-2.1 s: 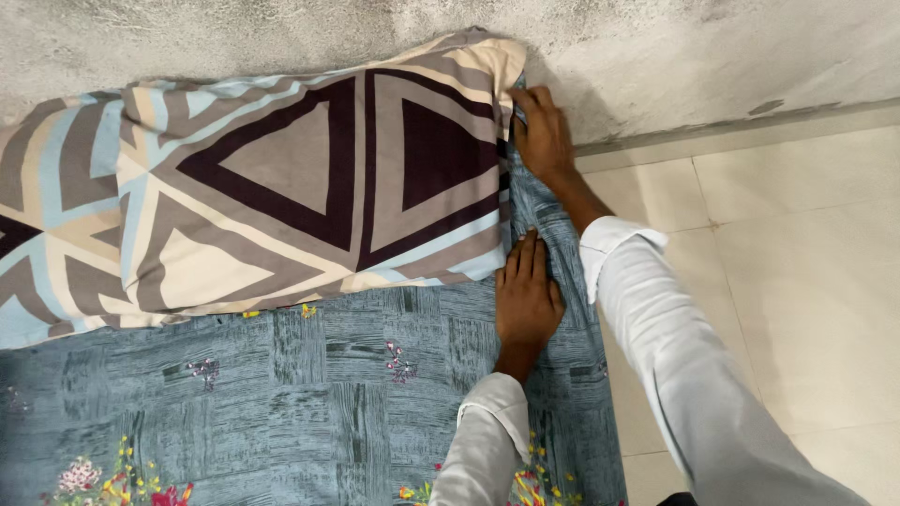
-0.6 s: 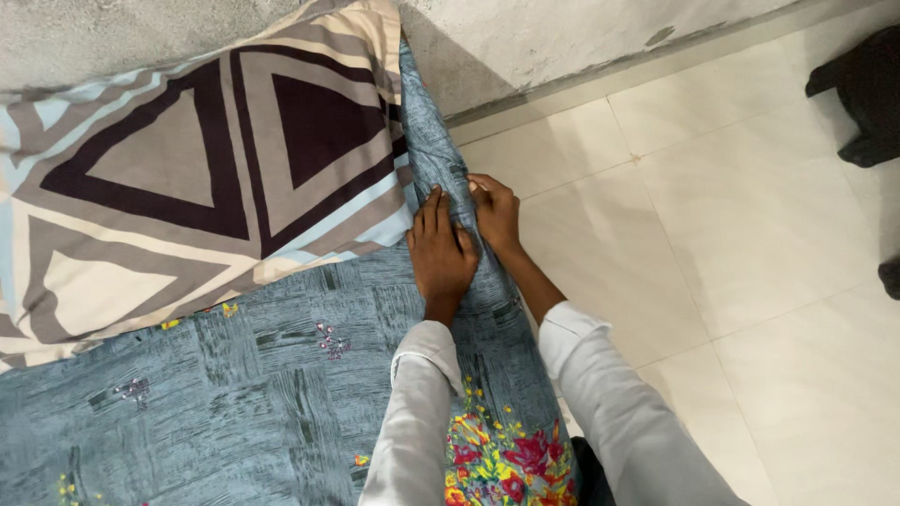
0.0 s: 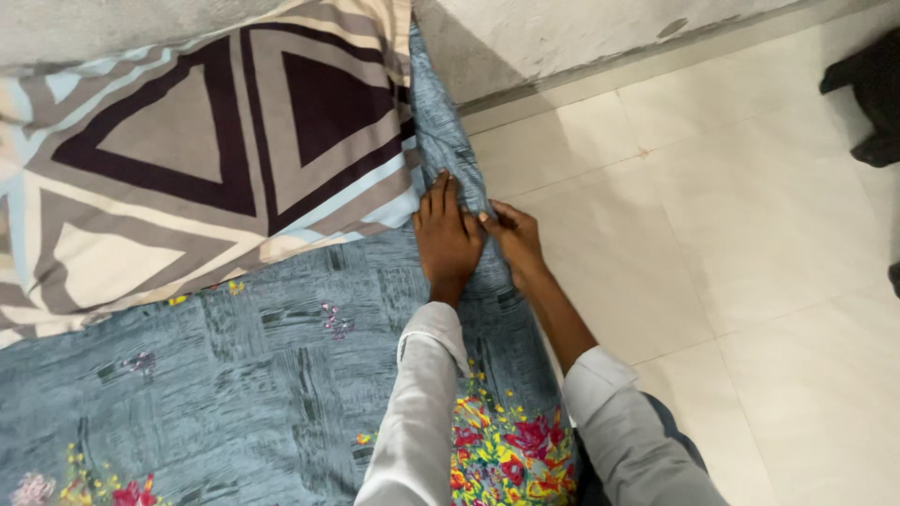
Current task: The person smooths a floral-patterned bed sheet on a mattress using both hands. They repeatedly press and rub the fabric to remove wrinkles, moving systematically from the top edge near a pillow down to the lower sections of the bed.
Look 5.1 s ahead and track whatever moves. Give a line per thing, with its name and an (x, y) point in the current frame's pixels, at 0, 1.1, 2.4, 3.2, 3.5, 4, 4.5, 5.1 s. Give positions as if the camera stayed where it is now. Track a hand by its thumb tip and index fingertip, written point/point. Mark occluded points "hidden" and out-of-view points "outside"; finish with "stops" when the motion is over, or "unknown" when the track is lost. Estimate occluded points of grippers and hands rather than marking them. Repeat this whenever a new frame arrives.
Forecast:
blue floral bed sheet: (267, 379) (271, 420) (257, 404) (245, 405) (256, 409) (260, 449) (247, 459) (258, 476)
left hand: (468, 212)/(450, 176) (458, 234)/(449, 203) (460, 240)/(445, 205) (460, 245)/(445, 208) (459, 245)/(444, 207) (465, 241)/(441, 206) (503, 311)/(486, 276) (506, 315)/(493, 281)
right hand: (483, 214)/(481, 199) (501, 209)/(494, 198) (462, 151)/(455, 124) (439, 115)/(432, 101) (454, 122)/(469, 90) (505, 262)/(509, 232) (523, 269)/(513, 259) (526, 323)/(525, 292)

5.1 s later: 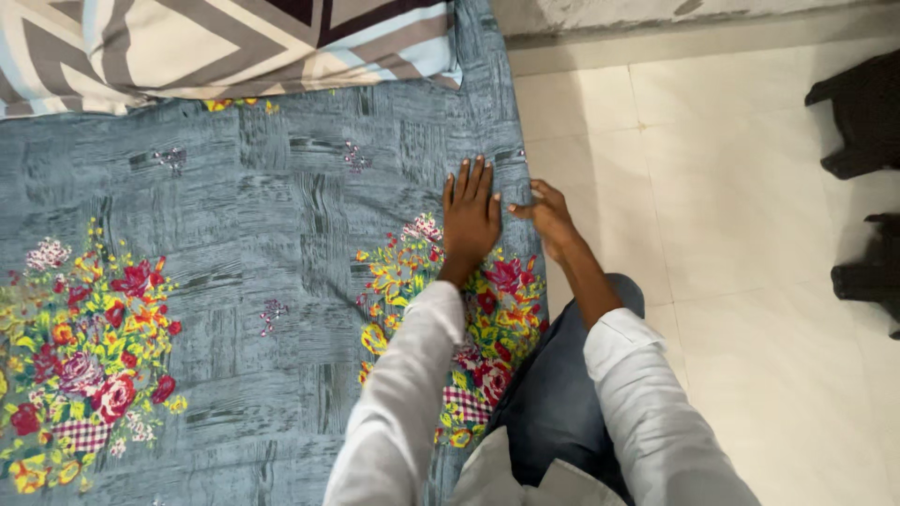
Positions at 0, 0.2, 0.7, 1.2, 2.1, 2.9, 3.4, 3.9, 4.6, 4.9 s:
blue floral bed sheet: (253, 295) (256, 288) (282, 303) (284, 338) (287, 328) (268, 396) (270, 433) (271, 466) (271, 483) (279, 477)
left hand: (493, 195)/(487, 163) (500, 218)/(490, 184) (520, 231)/(505, 200) (486, 320)/(456, 289) (477, 292)/(450, 261) (532, 345)/(512, 310) (446, 390)/(423, 364) (356, 395)/(357, 384) (336, 434)/(322, 419) (293, 434)/(285, 432)
right hand: (510, 208)/(513, 185) (532, 201)/(533, 175) (542, 234)/(545, 230) (548, 249)/(551, 241) (543, 266)/(560, 235) (563, 287)/(567, 268) (582, 290)/(586, 282) (432, 412)/(426, 394) (406, 450)/(396, 432) (412, 437)/(405, 438)

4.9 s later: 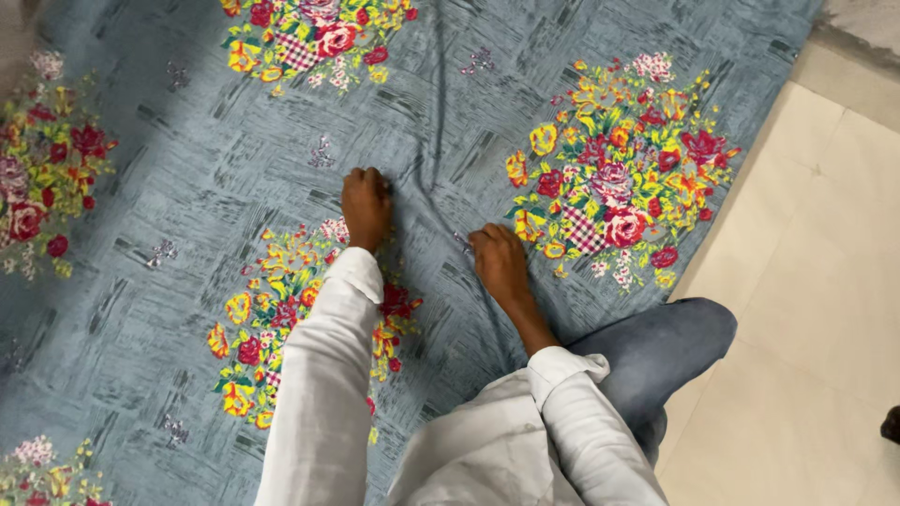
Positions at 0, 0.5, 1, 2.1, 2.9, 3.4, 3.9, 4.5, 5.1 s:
blue floral bed sheet: (359, 204) (369, 209) (361, 214) (353, 202) (356, 202) (347, 205) (263, 201) (183, 195) (190, 194)
left hand: (380, 187)/(376, 180) (349, 186)/(333, 180) (276, 205)/(272, 204) (227, 194)/(216, 190) (224, 188)/(218, 166) (212, 209)/(190, 193) (181, 197)/(164, 196) (118, 181)/(94, 175) (124, 189)/(121, 190)
right hand: (476, 243)/(471, 239) (463, 256)/(464, 238) (454, 261)/(453, 238) (427, 281)/(423, 250) (429, 275)/(423, 249) (423, 273)/(419, 247) (305, 220)/(297, 203) (190, 206)/(174, 181) (144, 124)/(141, 115)

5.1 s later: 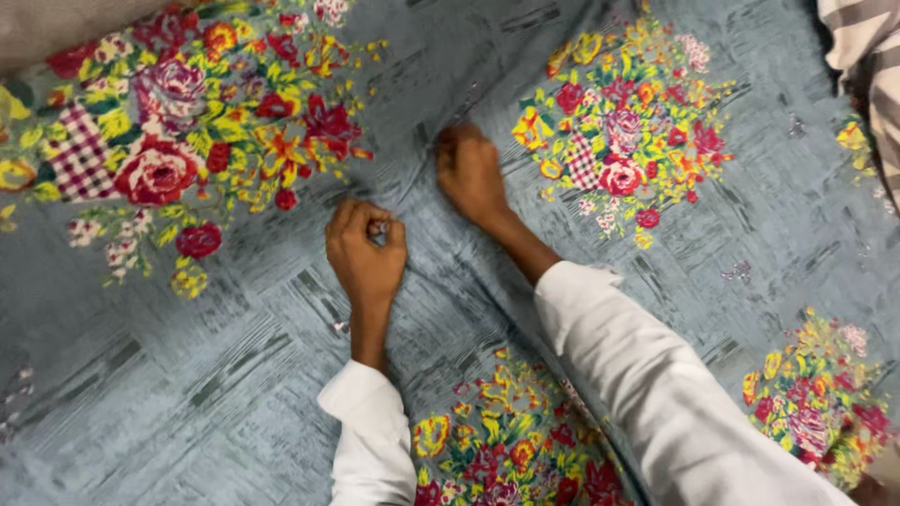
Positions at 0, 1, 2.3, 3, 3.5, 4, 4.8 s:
blue floral bed sheet: (471, 274) (435, 237) (392, 249) (393, 232) (372, 231) stops
left hand: (392, 220)/(387, 219) (413, 208)/(376, 167) (340, 196)/(308, 171) (336, 195)/(283, 172) (338, 195)/(290, 174) (328, 192)/(287, 170) (323, 187)/(283, 163)
right hand: (441, 149)/(445, 137) (346, 36)/(349, 32) (341, 141)/(335, 97) (284, 65)/(283, 45) (218, 61)/(195, 34) (331, 51)/(310, 32) (323, 8)/(326, 3)

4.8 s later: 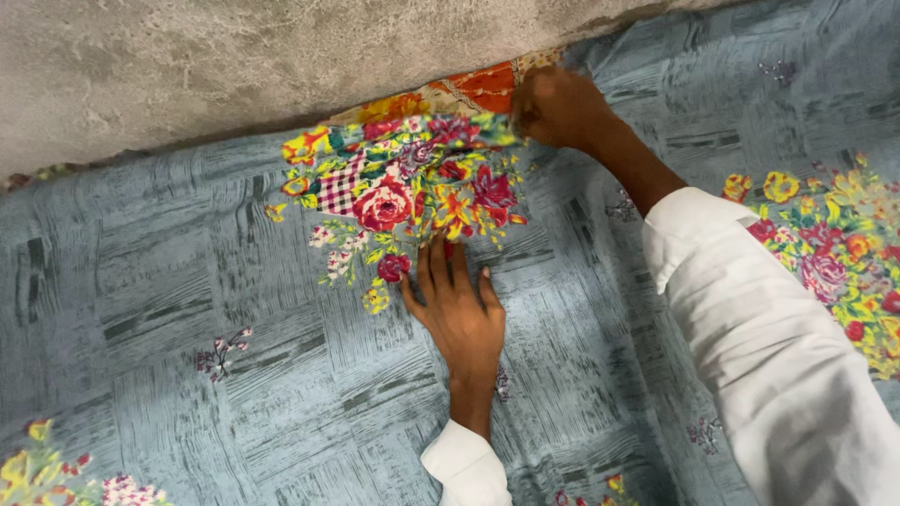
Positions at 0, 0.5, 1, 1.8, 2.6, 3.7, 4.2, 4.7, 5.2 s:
blue floral bed sheet: (513, 316) (513, 300) (515, 302) (510, 300) (506, 300) (491, 301) (476, 300) (478, 298) (513, 302)
left hand: (483, 270)/(456, 242) (481, 272)/(455, 244) (481, 274)/(454, 246) (480, 272)/(453, 243) (480, 270)/(452, 241) (480, 269)/(451, 241) (476, 279)/(448, 234) (489, 269)/(450, 232) (470, 267)/(433, 236)
right hand: (520, 122)/(524, 119) (478, 106)/(476, 73) (476, 106)/(467, 88) (478, 84)/(473, 76) (422, 120)/(400, 89) (376, 122)/(366, 99) (306, 122)/(302, 122) (297, 135)/(296, 127) (422, 165)/(442, 113)

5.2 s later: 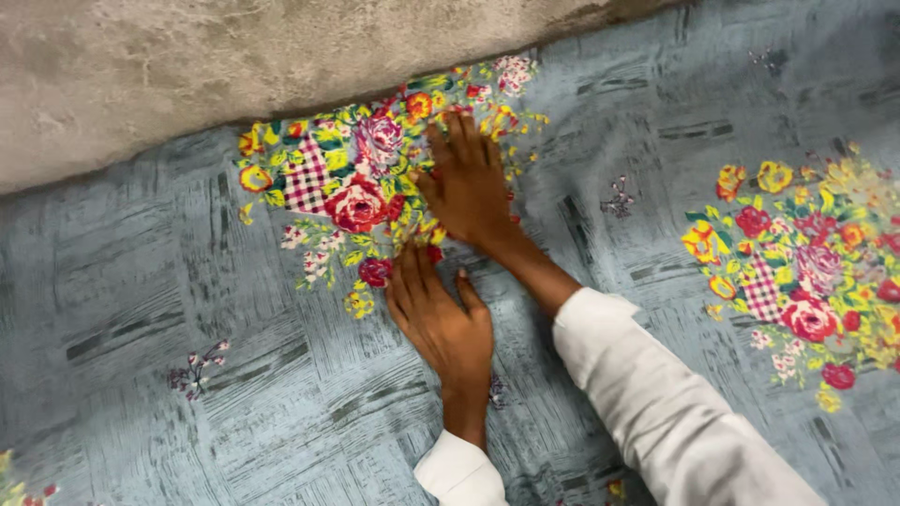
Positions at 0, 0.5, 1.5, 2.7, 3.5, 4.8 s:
blue floral bed sheet: (506, 309) (528, 322) (598, 430) (647, 461) outside outside
left hand: (462, 275)/(422, 244) (460, 288)/(430, 250) (473, 304)/(479, 285) (513, 366)/(487, 338) (466, 502)/(476, 490) outside/(491, 472)
right hand: (409, 169)/(428, 115) (390, 215)/(374, 166) (582, 412)/(587, 387) outside outside outside

